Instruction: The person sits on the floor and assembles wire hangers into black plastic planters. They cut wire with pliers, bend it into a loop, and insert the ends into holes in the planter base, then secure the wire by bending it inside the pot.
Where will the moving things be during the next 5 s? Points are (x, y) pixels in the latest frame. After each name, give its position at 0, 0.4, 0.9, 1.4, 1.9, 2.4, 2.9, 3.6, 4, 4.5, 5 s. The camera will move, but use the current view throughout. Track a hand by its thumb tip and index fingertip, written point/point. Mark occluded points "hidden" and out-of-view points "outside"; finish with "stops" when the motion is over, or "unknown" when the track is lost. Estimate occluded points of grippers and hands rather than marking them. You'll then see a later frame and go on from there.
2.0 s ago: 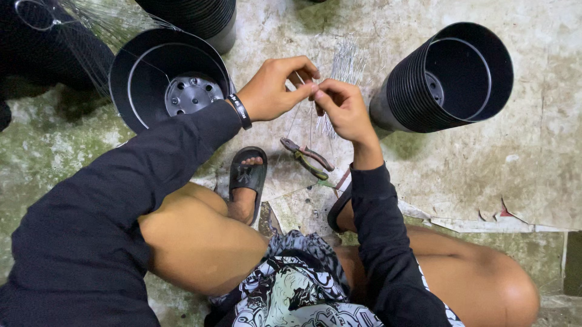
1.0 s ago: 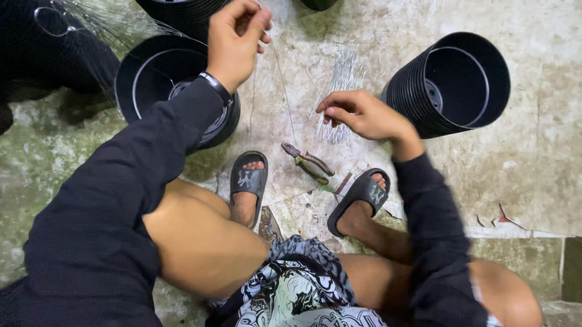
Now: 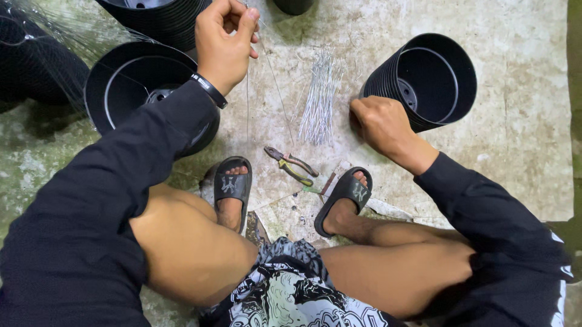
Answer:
three-legged wire hanger: (260, 62) (309, 79) (342, 83) (370, 78) (408, 73) (406, 79) (423, 63) (397, 36) (450, 47) (537, 54) (556, 52)
left hand: (255, 10)/(252, 21) (305, 61)/(308, 54) (337, 84)/(336, 73) (310, 99)/(304, 117) (289, 105)/(284, 118) (288, 100)/(272, 94) (293, 83)/(284, 84) (295, 54)/(286, 59) (324, 47)/(332, 33) (420, 116)/(420, 115) (417, 112)/(416, 111)
right hand: (355, 116)/(359, 114) (348, 106)/(347, 84) (344, 81)/(343, 84) (385, 64)/(381, 71) (441, 49)/(435, 59) (438, 54)/(433, 69) (465, 38)/(463, 42) (384, 129)/(379, 126) (473, 86)/(470, 86) (517, 68)/(515, 71) (549, 56)/(544, 59)

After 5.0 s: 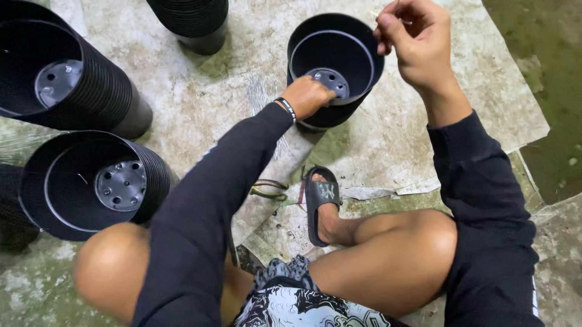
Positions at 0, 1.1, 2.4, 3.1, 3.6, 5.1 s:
three-legged wire hanger: (387, 9) (318, 17) (239, 57) (245, 57) (235, 54) (211, 69)
black plastic planter: (334, 64) (210, 226) (244, 177) (253, 172) (246, 170) (224, 184)
left hand: (329, 99)/(329, 98) (217, 299)/(215, 281) (166, 130)/(169, 127) (188, 116)/(191, 113) (180, 118)/(182, 116) (135, 163)/(140, 159)
right hand: (383, 14)/(383, 18) (307, 46)/(316, 55) (331, 128)/(329, 127) (338, 140)/(334, 136) (330, 135)/(328, 133) (290, 109)/(280, 107)

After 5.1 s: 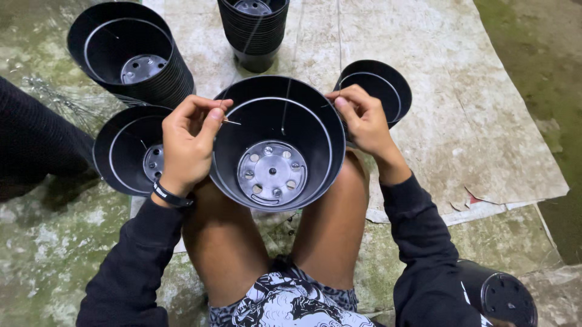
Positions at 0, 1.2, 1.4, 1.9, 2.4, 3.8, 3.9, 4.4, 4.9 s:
three-legged wire hanger: (289, 55) (287, 41) (292, 43) (306, 44) (283, 50) (284, 59) (284, 59) (281, 58) (294, 60)
black plastic planter: (276, 147) (272, 155) (273, 154) (275, 153) (275, 145) (295, 151) (294, 152) (292, 152) (298, 152)
left hand: (220, 110)/(223, 109) (227, 121)/(230, 118) (228, 120)/(229, 117) (229, 118)/(232, 115) (197, 100)/(197, 99) (263, 122)/(262, 118) (262, 121)/(261, 118) (263, 121)/(261, 117) (274, 125)/(269, 117)
right hand: (337, 100)/(329, 98) (313, 116)/(321, 99) (314, 114)/(323, 95) (322, 106)/(330, 90) (266, 164)/(278, 125) (326, 161)/(330, 144) (326, 162)/(330, 145) (323, 163)/(328, 145) (320, 164)/(324, 148)

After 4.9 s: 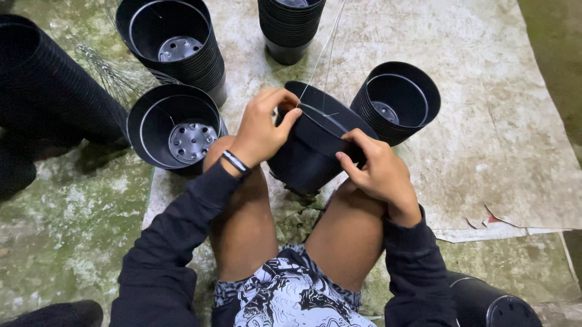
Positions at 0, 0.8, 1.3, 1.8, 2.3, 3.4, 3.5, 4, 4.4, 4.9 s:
three-legged wire hanger: (326, 50) (284, 57) (279, 57) (260, 67) (253, 64) (286, 59) (286, 57) (275, 60) (286, 58) (288, 57)
black plastic planter: (318, 141) (301, 140) (304, 141) (305, 142) (302, 141) (292, 139) (292, 138) (297, 144) stops
left hand: (298, 112)/(294, 104) (300, 154)/(296, 143) (299, 153)/(290, 146) (295, 157)/(294, 152) (302, 160)/(296, 156) (299, 166)/(293, 161) (301, 165)/(294, 161) (303, 159)/(299, 153) (302, 152)/(300, 150) (296, 165)/(306, 158)
right hand: (338, 156)/(344, 140) (308, 166)/(312, 154) (308, 164)/(314, 152) (309, 167)/(315, 157) (312, 167)/(315, 155) (309, 136)/(311, 130) (307, 133)/(309, 126) (308, 134)/(303, 128) (306, 127)/(307, 128) (306, 126)/(307, 127)

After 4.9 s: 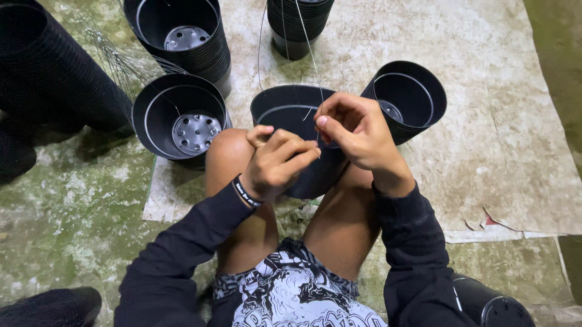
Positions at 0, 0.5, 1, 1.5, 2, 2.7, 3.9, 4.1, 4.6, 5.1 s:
three-legged wire hanger: (305, 50) (298, 55) (282, 55) (325, 24) (346, 26) hidden (346, 51) (350, 48) (364, 56) (369, 53)
black plastic planter: (307, 138) (306, 139) (312, 140) (356, 69) (390, 66) (320, 92) (302, 111) (307, 116) (312, 135) (311, 134)
left hand: (306, 159)/(316, 152) (311, 156)/(313, 144) (319, 146)/(311, 140) (317, 87)/(309, 82) (333, 81)/(329, 86) (274, 71)/(273, 61) (301, 126)/(297, 115) (310, 134)/(309, 124) (318, 155)/(320, 145) (331, 140)/(336, 135)
right hand: (318, 119)/(319, 121) (319, 137)/(313, 124) (337, 168)/(345, 155) (327, 118)/(335, 117) (345, 109)/(345, 113) (360, 100)/(367, 96) (365, 95)/(356, 84) (352, 102)/(346, 98) (340, 124)/(339, 125) (343, 122)/(343, 123)

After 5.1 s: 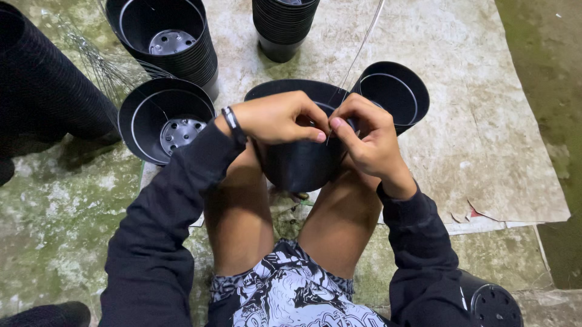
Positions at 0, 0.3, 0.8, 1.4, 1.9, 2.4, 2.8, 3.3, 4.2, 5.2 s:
three-legged wire hanger: (356, 55) (357, 57) (361, 52) (361, 52) (353, 51) (361, 53) (356, 57) (353, 25) (321, 22) (257, 126)
black plastic planter: (304, 134) (303, 135) (304, 133) (304, 133) (304, 132) (305, 133) (308, 133) (326, 74) (329, 46) (281, 155)
left hand: (323, 139)/(328, 134) (326, 141)/(325, 138) (325, 146)/(325, 138) (326, 144)/(322, 142) (327, 149)/(330, 148) (323, 146)/(324, 133) (328, 154)/(326, 146) (310, 88)/(303, 84) (290, 73)/(286, 82) (259, 104)/(262, 102)
right hand: (334, 121)/(334, 123) (334, 125)/(337, 127) (333, 125)/(337, 124) (334, 127)/(336, 130) (328, 119)/(334, 123) (330, 128)/(333, 126) (344, 167)/(347, 143) (329, 116)/(334, 107) (305, 95)/(307, 97) (330, 184)/(323, 174)

